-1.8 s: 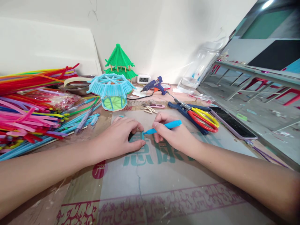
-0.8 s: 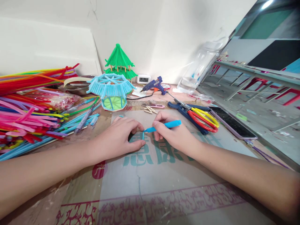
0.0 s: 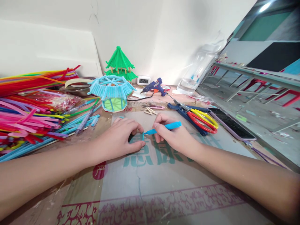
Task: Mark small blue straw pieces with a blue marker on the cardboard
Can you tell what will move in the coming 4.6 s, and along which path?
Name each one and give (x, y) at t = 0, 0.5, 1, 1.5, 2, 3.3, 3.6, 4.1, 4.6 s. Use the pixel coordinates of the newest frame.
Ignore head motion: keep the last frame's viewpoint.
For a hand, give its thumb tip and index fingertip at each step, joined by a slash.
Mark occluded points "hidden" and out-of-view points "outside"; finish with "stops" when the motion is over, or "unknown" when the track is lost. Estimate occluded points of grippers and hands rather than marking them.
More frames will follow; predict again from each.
short blue-colored stick: (143, 137) (143, 137) (123, 118) (120, 121) (124, 119) hidden hidden hidden hidden
left hand: (145, 143)/(141, 134) (145, 143)/(139, 135) (127, 121)/(126, 114) (114, 121)/(126, 118) (119, 118)/(113, 120) (124, 113)/(125, 113) (126, 111)/(125, 113) (134, 140)/(133, 141) (136, 139)/(135, 140)

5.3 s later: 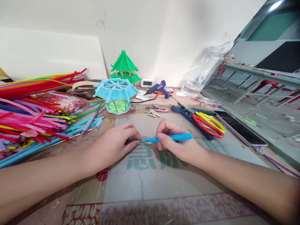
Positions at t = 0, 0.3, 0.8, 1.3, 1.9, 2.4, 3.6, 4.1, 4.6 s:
blue marker: (169, 138) (168, 138) (171, 135) (169, 136) (170, 136) (183, 119) (169, 135) (169, 134) (167, 135)
short blue-colored stick: (143, 141) (143, 141) (135, 128) hidden hidden hidden hidden hidden hidden
left hand: (139, 141)/(140, 142) (139, 141)/(139, 143) (131, 128)/(133, 128) unknown
right hand: (156, 135)/(160, 138) (156, 134)/(160, 138) (158, 131)/(162, 135) (157, 131)/(161, 136) (158, 131)/(162, 136) (175, 110)/(176, 116) (157, 129)/(159, 133) (157, 130)/(160, 135) (155, 132)/(159, 136)

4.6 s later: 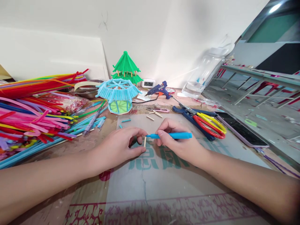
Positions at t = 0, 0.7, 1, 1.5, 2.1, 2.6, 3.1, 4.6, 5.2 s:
blue marker: (169, 136) (169, 137) (168, 138) (168, 139) (168, 139) (167, 140) (168, 141) (168, 142) (168, 144)
left hand: (145, 148)/(143, 143) (145, 148)/(142, 143) (146, 148)/(143, 143) (145, 148)/(144, 141) (146, 150)/(146, 141) (141, 143)/(145, 144) stops
right hand: (157, 132)/(161, 137) (156, 134)/(160, 138) (156, 135)/(160, 139) (155, 136)/(160, 140) (154, 138)/(159, 141) (154, 139)/(159, 141) (154, 140)/(160, 143) (154, 142)/(160, 145) (153, 144)/(160, 146)

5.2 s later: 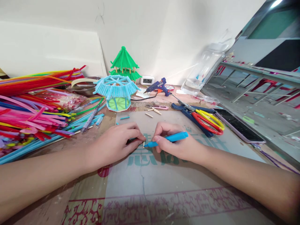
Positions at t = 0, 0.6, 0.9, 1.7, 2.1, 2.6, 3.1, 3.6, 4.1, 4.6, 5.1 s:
blue marker: (166, 140) (166, 138) (169, 137) (166, 138) (166, 139) (165, 138) (165, 134) (166, 135) (165, 133) (164, 131) (165, 136)
left hand: (140, 140)/(144, 143) (141, 141)/(145, 142) (141, 141)/(145, 142) (141, 140)/(145, 142) (141, 141)/(145, 143) (141, 141)/(145, 142) (141, 141)/(145, 142) (145, 147)/(143, 138) stops
right hand: (151, 140)/(158, 142) (152, 139)/(158, 140) (155, 134)/(156, 141) (151, 142)/(159, 141) (151, 141)/(158, 140) (152, 141)/(159, 140) (151, 136)/(158, 136) (152, 138)/(159, 138) (151, 136)/(158, 135) (149, 134)/(157, 134) (151, 138)/(158, 138)

